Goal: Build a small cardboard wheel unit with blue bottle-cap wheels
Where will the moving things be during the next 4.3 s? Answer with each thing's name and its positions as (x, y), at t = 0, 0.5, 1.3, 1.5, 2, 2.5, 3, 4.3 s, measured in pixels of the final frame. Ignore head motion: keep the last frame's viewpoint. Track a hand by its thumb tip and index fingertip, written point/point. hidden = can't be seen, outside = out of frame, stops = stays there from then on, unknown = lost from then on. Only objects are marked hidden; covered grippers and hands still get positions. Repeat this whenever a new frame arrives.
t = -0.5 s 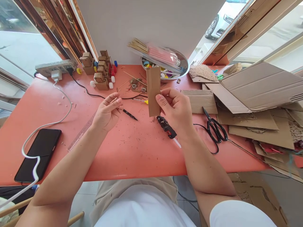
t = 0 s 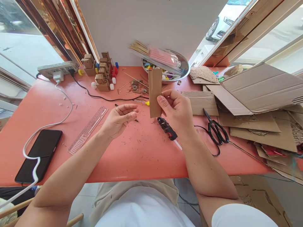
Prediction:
small brown cardboard strip: (155, 93) (149, 98) (139, 105) (136, 110) (136, 109) (127, 105) (127, 118) (130, 123)
black pen: (127, 113) (127, 113) (127, 113) (127, 113) (127, 113) (127, 113) hidden (149, 129)
left hand: (140, 115)/(133, 107) (137, 112)/(131, 106) (132, 102)/(129, 102) (135, 104)/(129, 108) (127, 94)/(123, 104) (125, 93)/(117, 104) (126, 114)/(120, 113) (122, 129)/(126, 124)
right hand: (151, 94)/(155, 101) (143, 99)/(151, 105) (138, 108)/(140, 111) (134, 112)/(137, 114) (135, 111)/(136, 114) (135, 121)/(134, 121) (138, 117)/(134, 120) (137, 124)/(140, 127)

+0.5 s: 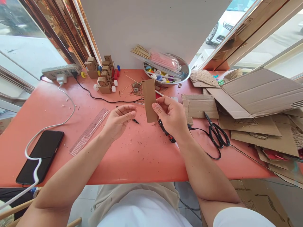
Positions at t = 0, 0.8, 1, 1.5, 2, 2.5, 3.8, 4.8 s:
small brown cardboard strip: (150, 101) (140, 108) (137, 112) (137, 111) (128, 107) (128, 120) (131, 125) (131, 125)
black pen: (134, 120) (134, 120) (134, 120) (134, 120) (134, 120) hidden (151, 130) (152, 129)
left hand: (138, 114)/(132, 108) (134, 104)/(130, 104) (137, 106)/(130, 110) (128, 97)/(125, 107) (126, 95)/(119, 106) (127, 116)/(121, 114) (123, 131)/(127, 126) (123, 130)/(126, 126)
right hand: (144, 102)/(152, 108) (139, 110)/(141, 113) (136, 114)/(138, 116) (136, 113)/(137, 116) (136, 123)/(135, 124) (139, 119)/(135, 122) (138, 126)/(140, 129) (139, 126)/(142, 129)

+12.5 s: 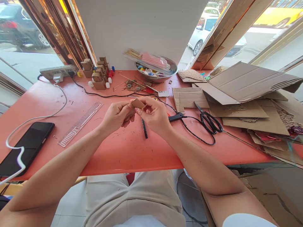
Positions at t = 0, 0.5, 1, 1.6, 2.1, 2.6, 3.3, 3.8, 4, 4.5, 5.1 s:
small brown cardboard strip: (133, 109) (128, 114) (130, 112) (132, 108) (137, 104) (135, 113) (137, 113) (136, 114) (135, 114) (136, 118) (136, 117)
left hand: (140, 105)/(132, 116) (138, 102)/(134, 114) (142, 99)/(134, 116) (135, 97)/(130, 114) (145, 111)/(136, 114) (136, 110)/(135, 108) (134, 108)/(132, 109) (134, 108)/(131, 105) (135, 108)/(130, 104) (134, 111)/(131, 108) (137, 107)/(124, 107)
right hand: (132, 108)/(128, 107) (133, 109)/(124, 110) (135, 109)/(124, 107) (125, 112)/(124, 98) (136, 102)/(137, 104) (134, 105)/(136, 107) (133, 108)/(134, 107) (134, 108)/(135, 105) (134, 108)/(133, 103) (135, 111)/(139, 108) (134, 107)/(141, 105)

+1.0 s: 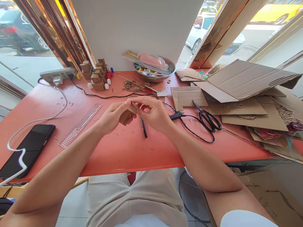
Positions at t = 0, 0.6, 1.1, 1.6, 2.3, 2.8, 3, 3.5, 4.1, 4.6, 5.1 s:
small brown cardboard strip: (129, 113) (131, 109) (136, 105) (134, 113) (136, 114) (135, 114) (134, 114) (135, 118) (135, 117) (131, 120) (135, 115)
left hand: (140, 100)/(133, 116) (133, 98)/(129, 115) (143, 111)/(135, 114) (134, 110)/(134, 108) (133, 108)/(131, 110) (133, 108)/(130, 106) (134, 108)/(129, 105) (133, 111)/(130, 108) (135, 108)/(123, 107) (135, 107)/(127, 110) (132, 104)/(130, 104)
right hand: (134, 110)/(123, 107) (124, 112)/(123, 99) (134, 102)/(136, 104) (133, 105)/(135, 108) (132, 108)/(133, 108) (133, 108)/(134, 105) (133, 109)/(132, 104) (134, 111)/(138, 108) (133, 107)/(140, 105) (131, 102)/(135, 108) (125, 110)/(132, 103)

